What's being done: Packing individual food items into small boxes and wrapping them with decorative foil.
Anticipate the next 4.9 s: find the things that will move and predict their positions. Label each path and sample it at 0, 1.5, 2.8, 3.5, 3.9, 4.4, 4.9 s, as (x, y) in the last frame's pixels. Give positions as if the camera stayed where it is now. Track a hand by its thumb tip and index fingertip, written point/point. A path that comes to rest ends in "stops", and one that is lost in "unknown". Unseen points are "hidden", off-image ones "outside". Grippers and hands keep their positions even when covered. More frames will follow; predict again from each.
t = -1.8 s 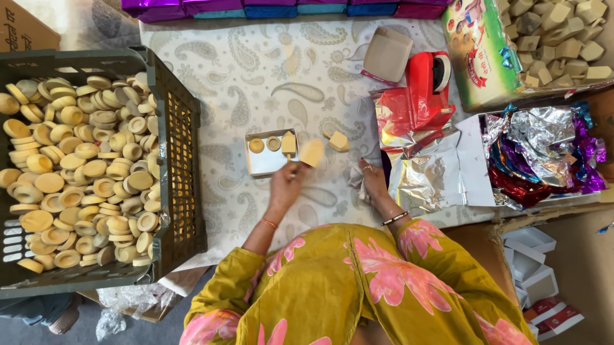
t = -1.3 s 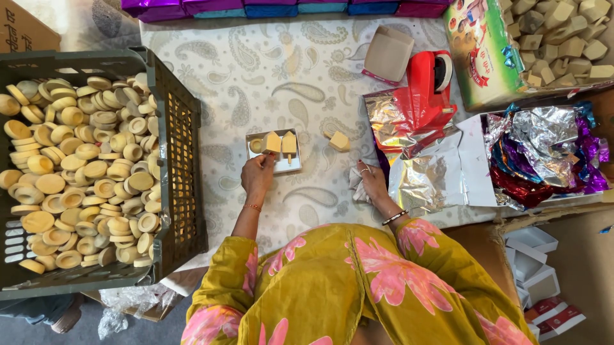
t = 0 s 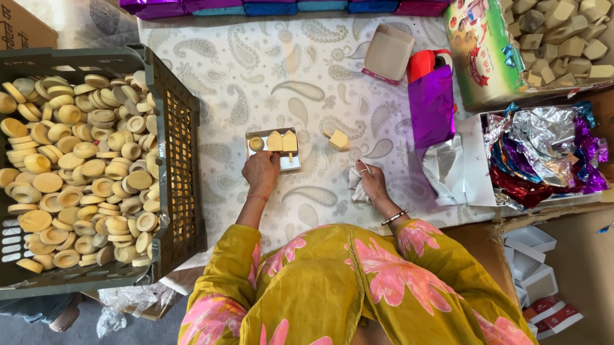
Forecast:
wooden spinning top: (339, 140) (343, 172) (342, 178) (339, 169) (321, 156) (336, 172) (339, 175)
small white wiping cloth: (358, 185) (368, 191) (350, 181) (361, 161) (359, 163) (355, 165) (339, 189)
left hand: (277, 155)/(273, 161) (325, 180)/(324, 175) (334, 185)/(337, 190) (331, 183)/(336, 186) (316, 169)/(321, 175) (331, 182)/(335, 185) (332, 191)/(334, 195)
right hand: (359, 162)/(354, 176) (349, 184)/(343, 168) (340, 154)/(339, 163) (366, 146)/(364, 139) (356, 199)/(353, 182) (369, 135)/(362, 140) (332, 167)/(332, 167)

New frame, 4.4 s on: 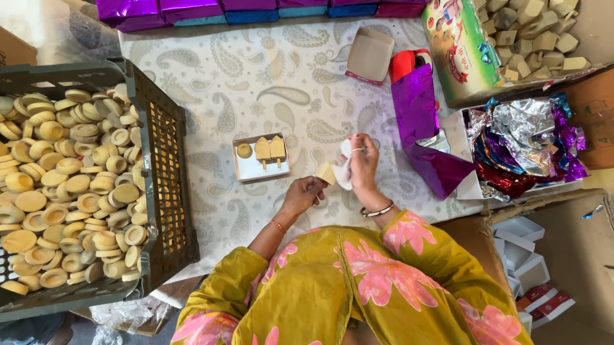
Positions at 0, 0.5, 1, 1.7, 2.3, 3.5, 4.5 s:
wooden spinning top: (326, 174) (330, 177) (334, 180) (319, 171) (306, 164) (243, 151) (243, 151)
small white wiping cloth: (344, 166) (330, 190) (340, 182) (345, 181) (349, 179) (348, 185) (348, 186)
left hand: (322, 184)/(326, 187) (324, 193)/(325, 197) (329, 192)/(331, 195) (327, 192)/(332, 197) (304, 184)/(305, 179) (247, 166)/(242, 166) (248, 167)/(243, 166)
right hand: (356, 136)/(350, 141) (322, 169)/(322, 169) (337, 151)/(331, 168) (326, 164)/(327, 167) (353, 154)/(348, 171) (348, 161)/(343, 174) (348, 162)/(343, 173)

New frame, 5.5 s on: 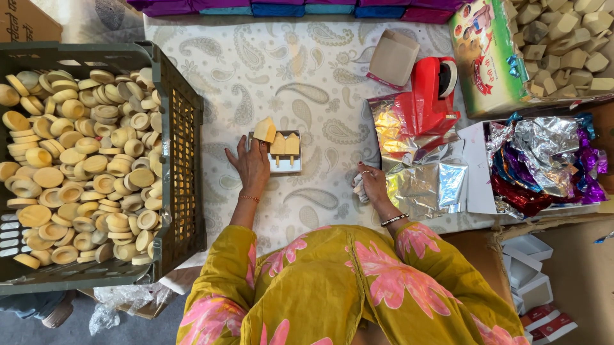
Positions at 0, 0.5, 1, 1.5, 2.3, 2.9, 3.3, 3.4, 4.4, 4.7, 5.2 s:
wooden spinning top: (265, 130) (255, 135) (256, 143) stops
small white wiping cloth: (359, 187) (360, 187) (360, 188) (360, 187) (359, 187) (357, 176) (375, 122) (377, 119) (362, 134) (355, 170) (381, 178)
white printed box lid: (393, 59) (393, 59) (393, 59) (393, 59) (393, 59) (393, 59) (393, 59) (393, 59) (358, 88) (342, 123) (362, 137)
left hand: (262, 146)/(260, 145) (257, 149)/(252, 151) (259, 157)/(257, 159) (265, 159)/(260, 160) (251, 154)/(240, 148) (244, 159)/(237, 153) (245, 169)/(239, 160) (245, 169)/(239, 159) (250, 170)/(243, 160) (246, 158)/(240, 149) (251, 146)/(248, 130)
right hand: (360, 163)/(355, 176) (360, 163)/(355, 176) (360, 164)/(355, 178) (360, 164)/(356, 179) (359, 163)/(355, 179) (354, 157)/(355, 158) (368, 101)/(377, 90) (369, 100)/(380, 85) (355, 116)/(355, 113) (342, 153)/(342, 149) (375, 154)/(372, 158)

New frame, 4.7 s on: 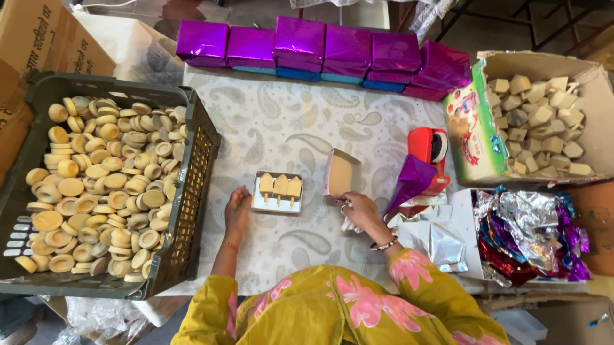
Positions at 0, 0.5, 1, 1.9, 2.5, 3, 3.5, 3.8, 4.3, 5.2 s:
small white wiping cloth: (349, 221) (375, 232) (350, 225) (330, 212) (332, 216) (336, 224) (340, 233) (337, 230) (334, 224) (235, 196)
white printed box lid: (342, 176) (358, 191) (306, 193) (296, 194) (296, 196) (297, 197) stops
small white cardboard box base: (277, 193) (276, 195) (285, 210) (294, 216) (294, 219) (296, 219) (297, 222) (297, 221) (297, 219) hidden
left hand: (250, 196)/(246, 187) (256, 186)/(256, 171) (266, 188)/(269, 178) (278, 201)/(267, 191) (280, 207)/(270, 196) (282, 208)/(271, 197) (284, 210)/(273, 198) (283, 206)/(269, 177) (284, 202)/(275, 173) (243, 193)/(225, 170)
right hand: (339, 203)/(340, 200) (370, 208)/(366, 212) (341, 202)/(333, 204) (317, 194)/(322, 195) (317, 193)/(320, 200) (319, 199)/(320, 201) (323, 212)/(325, 209) (325, 207)/(328, 194) (321, 201)/(331, 187) (342, 210)/(341, 203)

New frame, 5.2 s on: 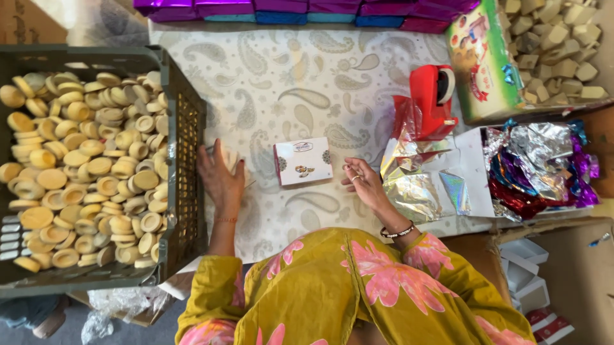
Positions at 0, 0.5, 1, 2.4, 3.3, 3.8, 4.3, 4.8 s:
small white wiping cloth: (233, 168) (216, 167) stops
purple and silver foil sheet: (413, 163) (413, 163) (424, 165) (441, 162) (454, 162) stops
red tape dispenser: (433, 100) (433, 100) (433, 100) (433, 100) (433, 100) (439, 104) (448, 103) (454, 103)
left hand: (242, 164)/(218, 142) (290, 175)/(286, 158) (328, 197)/(330, 186) (333, 197)/(332, 192) (416, 183)/(399, 182) (401, 182)/(392, 189) (401, 181)/(392, 189) (397, 189)/(387, 191)
right hand: (349, 168)/(347, 161) (366, 181)/(365, 175) (410, 184)/(408, 174) (420, 174)/(416, 175) (415, 172)/(414, 170) (440, 138)/(474, 130) (443, 134)/(470, 130) (410, 178)/(416, 161)

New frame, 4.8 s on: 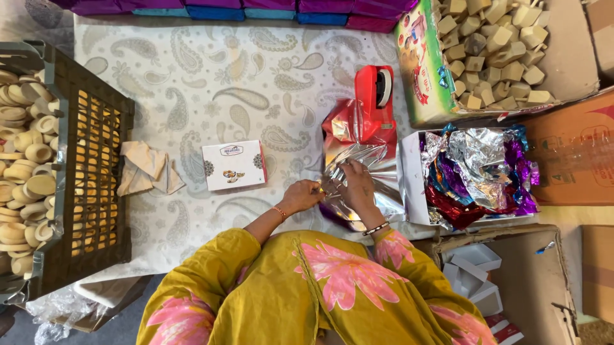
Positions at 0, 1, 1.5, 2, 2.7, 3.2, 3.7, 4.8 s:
purple and silver foil sheet: (358, 170) (366, 171) (358, 170) (356, 167) (350, 164) (342, 159) (341, 165) (336, 163)
left hand: (324, 194)/(316, 196) (344, 208)/(335, 202) (333, 181)/(331, 179) (326, 174)/(325, 182) (325, 175)/(322, 180) (314, 176)/(307, 183) (308, 193)/(315, 193) (320, 188)/(311, 192)
right hand: (335, 183)/(340, 165) (341, 169)/(340, 171) (341, 178)/(339, 177) (344, 173)/(345, 170) (366, 131)/(396, 123) (371, 135)/(397, 122) (370, 133)/(396, 122) (326, 168)/(332, 168)

